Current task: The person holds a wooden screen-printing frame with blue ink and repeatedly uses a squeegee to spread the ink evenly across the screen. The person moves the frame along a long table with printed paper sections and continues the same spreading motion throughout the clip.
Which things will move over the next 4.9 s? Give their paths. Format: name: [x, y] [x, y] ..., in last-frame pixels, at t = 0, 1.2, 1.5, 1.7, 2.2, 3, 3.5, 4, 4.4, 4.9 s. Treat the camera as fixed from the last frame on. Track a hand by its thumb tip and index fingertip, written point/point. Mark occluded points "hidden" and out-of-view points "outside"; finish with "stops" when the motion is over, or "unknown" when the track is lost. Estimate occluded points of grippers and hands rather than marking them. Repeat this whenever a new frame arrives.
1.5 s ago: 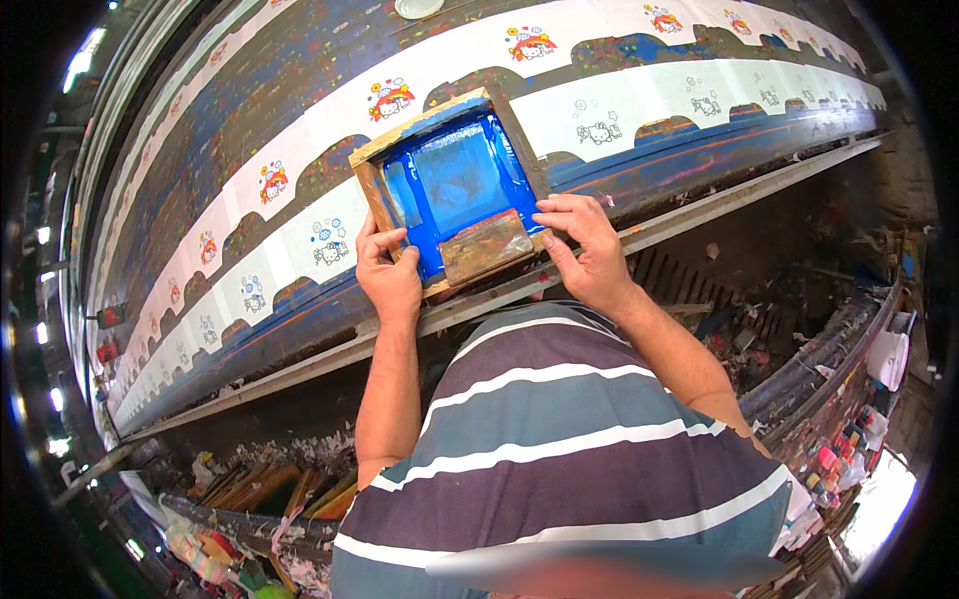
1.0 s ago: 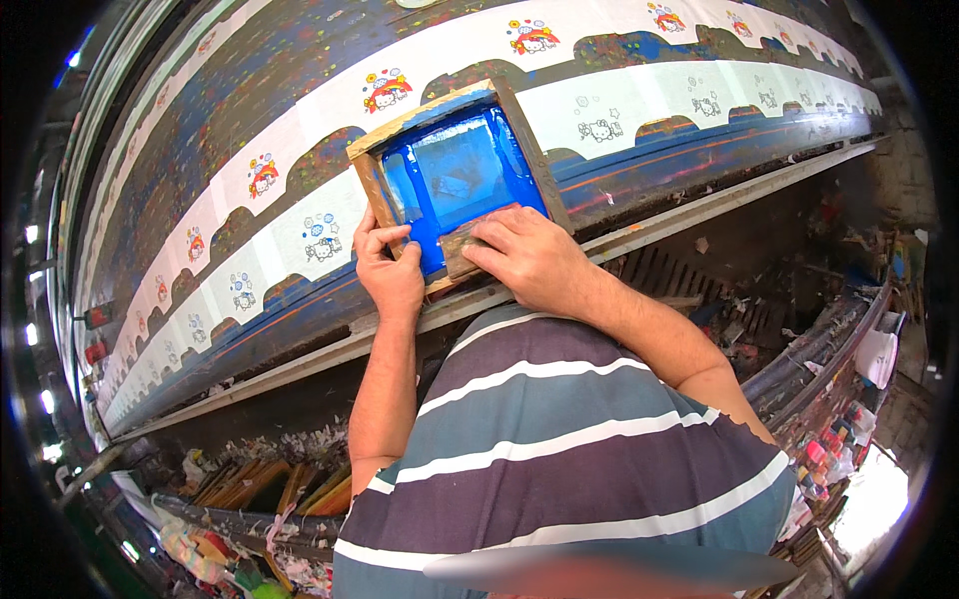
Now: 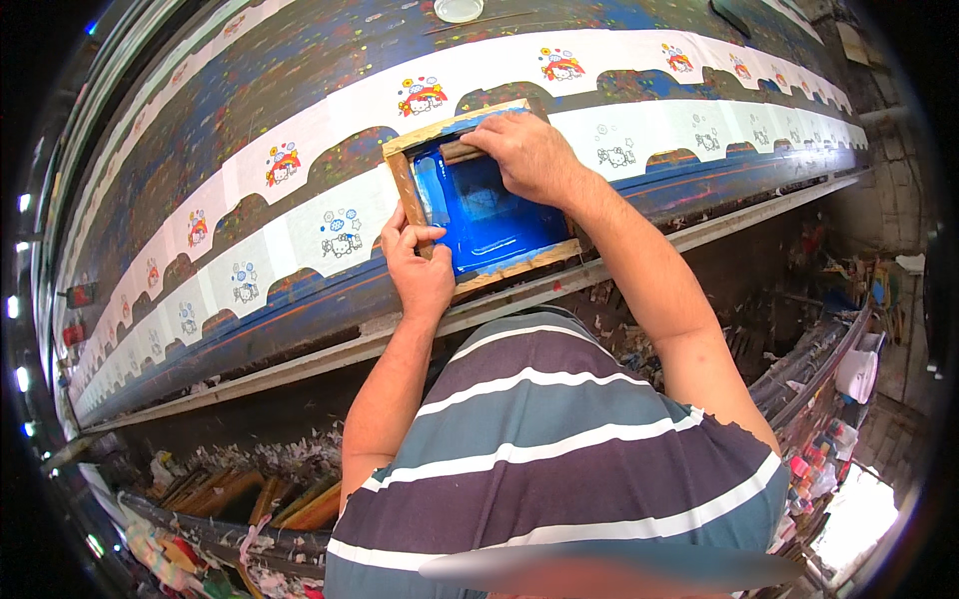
wooden screen-printing frame with blue ink: [479, 199] [542, 171] [598, 160] [602, 160] [581, 165] [591, 164] [600, 162] [602, 162] [631, 151] [690, 144]
wooden squeegee: [479, 145] [571, 235] [620, 216] [620, 215] [635, 213] [613, 138] [618, 160] [636, 214] [652, 208] [702, 188]
left hand: [437, 245]/[441, 237] [489, 223]/[493, 212] [539, 205]/[544, 192] [537, 207]/[537, 192] [540, 210]/[539, 194] [551, 207]/[556, 198] [559, 206]/[566, 197] [559, 204]/[567, 195] [586, 192]/[594, 184] [640, 175]/[646, 162]
right hand: [500, 155]/[472, 144] [619, 216]/[621, 193] [668, 207]/[668, 187] [676, 210]/[676, 190] [641, 230]/[632, 215] [626, 148]/[607, 134] [635, 169]/[616, 157] [648, 233]/[638, 214] [694, 195]/[693, 175] [738, 186]/[740, 169]

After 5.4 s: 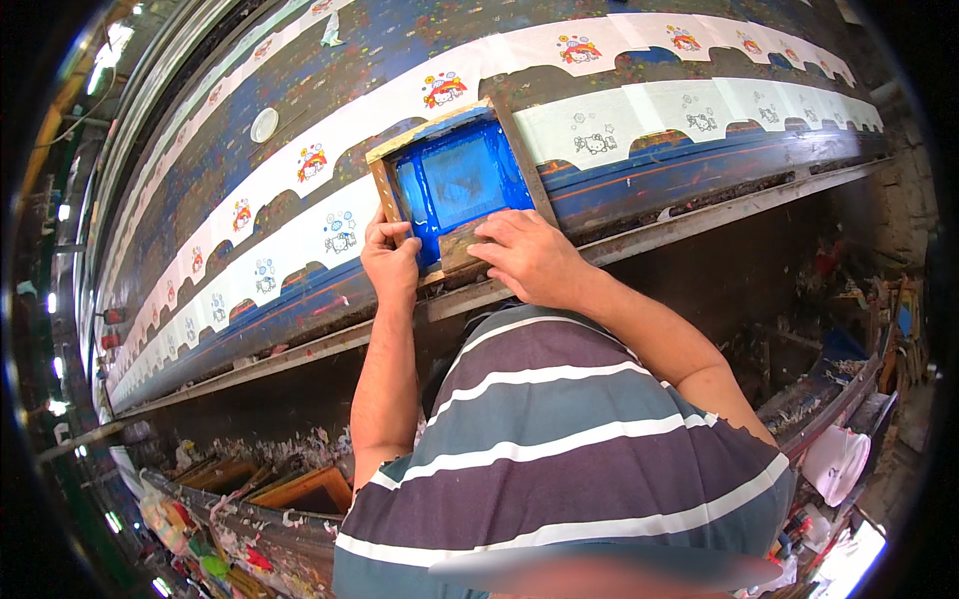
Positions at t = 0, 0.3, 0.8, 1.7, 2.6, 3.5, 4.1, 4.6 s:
wooden screen-printing frame with blue ink: [458, 192] [463, 191] [467, 192] [467, 193] [523, 163] [575, 157] [585, 156] [593, 155]
wooden squeegee: [479, 246] [482, 240] [488, 238] [470, 187] [556, 219] [619, 196] [625, 196] [585, 110]
left hand: [416, 240]/[407, 227] [419, 239]/[414, 228] [428, 239]/[427, 233] [434, 240]/[434, 231] [474, 213]/[476, 193] [533, 201]/[531, 185] [543, 202]/[546, 193] [553, 199]/[558, 190]
right hand: [496, 269]/[478, 249] [490, 258]/[467, 244] [504, 250]/[479, 237] [489, 195]/[465, 188] [606, 207]/[605, 183] [640, 219]/[627, 203] [639, 213]/[619, 194] [609, 116]/[584, 106]

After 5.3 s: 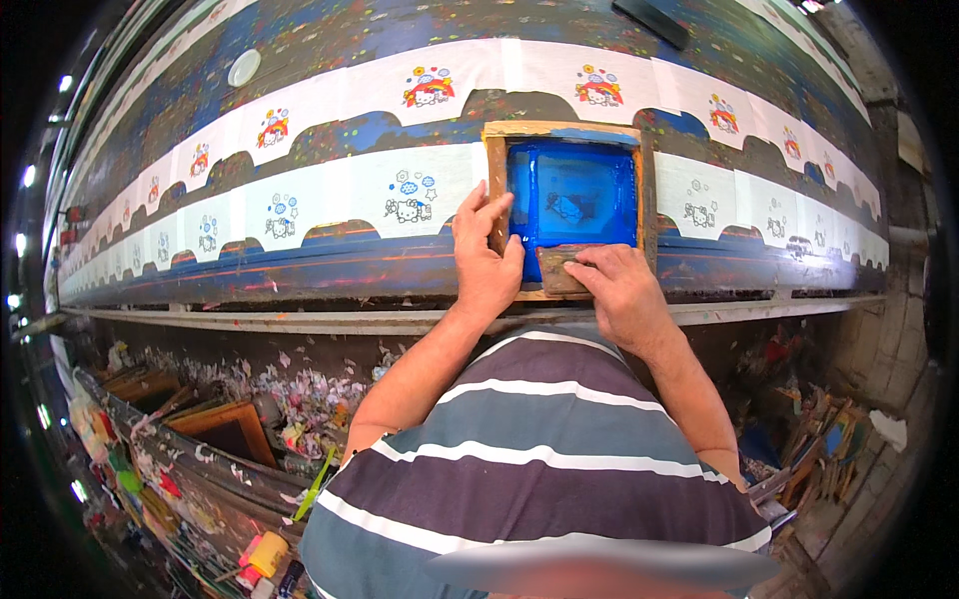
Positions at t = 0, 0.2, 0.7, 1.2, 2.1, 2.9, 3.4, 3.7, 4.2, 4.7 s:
wooden screen-printing frame with blue ink: [569, 208] [565, 207] [636, 206] [689, 209] [672, 209] [679, 215] [678, 212] [704, 215] [761, 220] [740, 216]
wooden squeegee: [581, 268] [579, 275] [640, 273] [687, 266] [703, 268] [699, 195] [700, 275] [706, 277] [758, 271] [781, 275]
left hand: [508, 242]/[514, 207] [501, 242]/[513, 208] [568, 237]/[586, 220] [614, 232]/[623, 213] [620, 237]/[632, 228] [631, 243]/[644, 237] [627, 241]/[638, 233] [647, 239]/[662, 233] [711, 237]/[722, 231] [709, 242]/[717, 234]
right hand: [593, 290]/[574, 267] [590, 303]/[588, 277] [683, 284]/[693, 262] [730, 289]/[741, 272] [709, 286]/[701, 267] [715, 213]/[702, 196] [704, 299]/[701, 279] [739, 286]/[750, 267] [783, 290]/[791, 274] [780, 301]/[790, 289]

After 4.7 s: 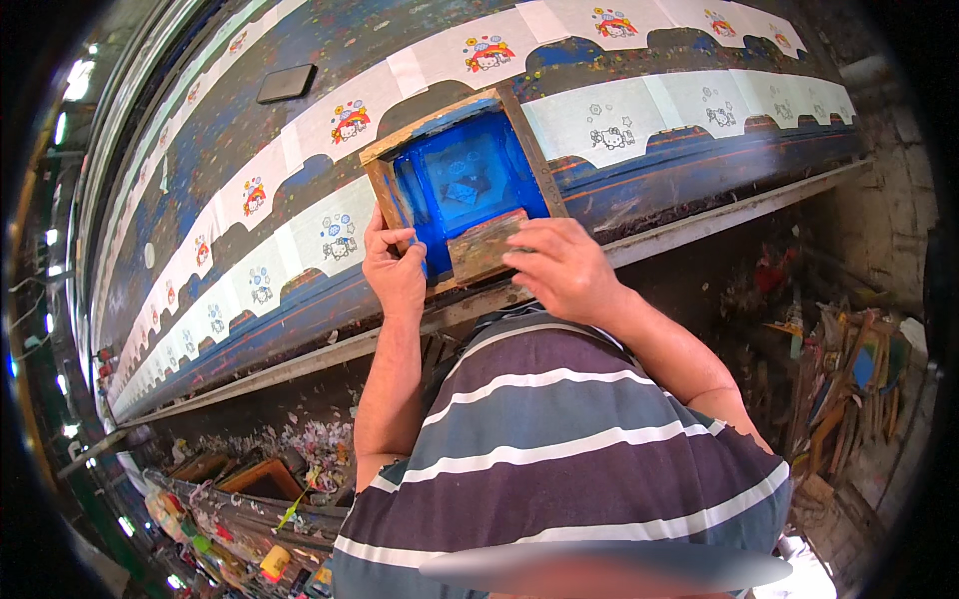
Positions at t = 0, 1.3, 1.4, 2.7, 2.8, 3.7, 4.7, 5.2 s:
wooden screen-printing frame with blue ink: [460, 189] [471, 196] [471, 196] [585, 142] [593, 142] [592, 148] [601, 147] [603, 146]
wooden squeegee: [490, 246] [460, 144] [461, 146] [614, 206] [624, 202] [633, 193] [602, 103] [634, 192]
left hand: [419, 244]/[412, 235] [434, 247]/[436, 238] [435, 247]/[437, 239] [530, 193]/[535, 184] [540, 192]/[542, 181] [547, 196]/[548, 187] [559, 192]/[568, 182] [560, 192]/[568, 181]
right hand: [525, 274]/[513, 256] [484, 151]/[453, 142] [484, 149]/[453, 142] [670, 194]/[669, 170] [681, 192]/[679, 168] [641, 211]/[621, 191] [621, 111]/[593, 97] [648, 211]/[627, 193]

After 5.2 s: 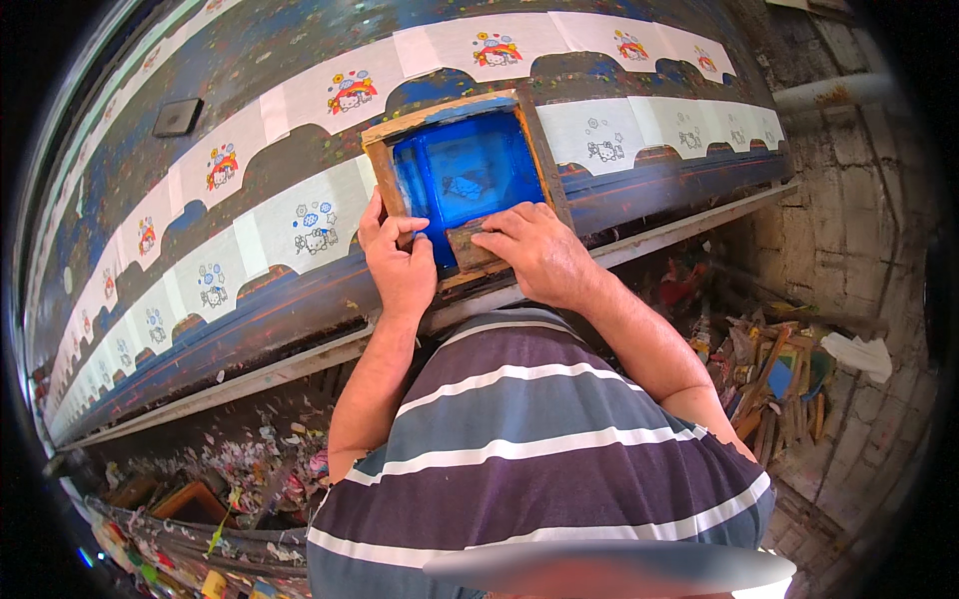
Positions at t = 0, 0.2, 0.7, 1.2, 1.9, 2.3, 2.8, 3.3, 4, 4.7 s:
wooden screen-printing frame with blue ink: [466, 187] [462, 185] [551, 159] [592, 149] [575, 156] [578, 157] [583, 156] [586, 157] [638, 141] [648, 142]
wooden squeegee: [490, 240] [490, 246] [572, 219] [609, 208] [623, 198] [625, 199] [595, 110] [617, 192] [656, 196] [705, 185]
left hand: [417, 237]/[424, 226] [409, 235]/[415, 226] [491, 204]/[500, 196] [525, 198]/[529, 186] [530, 199]/[536, 190] [534, 199]/[542, 190] [542, 197]/[553, 189] [545, 198]/[555, 189] [591, 180]/[603, 174] [619, 174]/[625, 163]
right hand: [506, 259]/[482, 242] [509, 275]/[494, 248] [622, 217]/[626, 195] [659, 214]/[664, 193] [632, 217]/[618, 196] [635, 220]/[622, 199] [614, 116]/[593, 101] [633, 205]/[617, 190] [691, 194]/[694, 177] [713, 204]/[718, 189]

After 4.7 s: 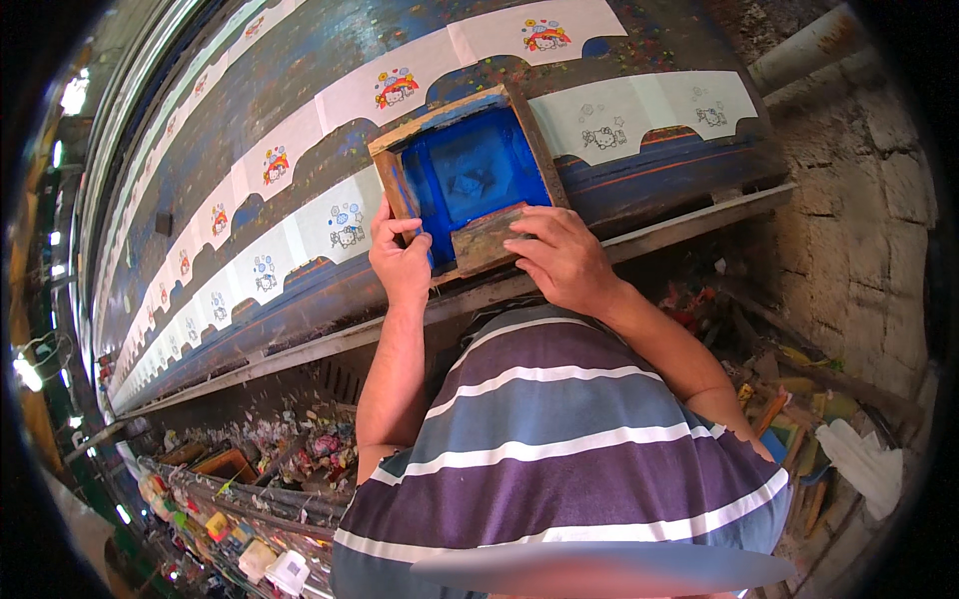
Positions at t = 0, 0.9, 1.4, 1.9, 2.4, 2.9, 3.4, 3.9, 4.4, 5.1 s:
wooden screen-printing frame with blue ink: [468, 183] [474, 184] [476, 185] [480, 184] [472, 180] [579, 143] [575, 146] [583, 147] [593, 145] [597, 146]
wooden squeegee: [493, 240] [500, 239] [465, 145] [489, 206] [499, 239] [610, 202] [630, 194] [626, 192] [611, 146] [614, 173]
left hand: [423, 234]/[416, 224] [431, 235]/[430, 229] [437, 234]/[438, 226] [441, 232]/[442, 224] [431, 232]/[432, 224] [528, 194]/[533, 183] [532, 196]/[531, 183] [538, 192]/[540, 185] [549, 190]/[553, 181] [557, 191]/[563, 180]
right hand: [524, 260]/[513, 243] [515, 258]/[495, 240] [492, 147]/[461, 138] [514, 217]/[487, 209] [534, 247]/[525, 223] [665, 193]/[665, 172] [656, 230]/[652, 208] [634, 203]/[620, 188] [630, 155]/[606, 141] [636, 185]/[614, 171]

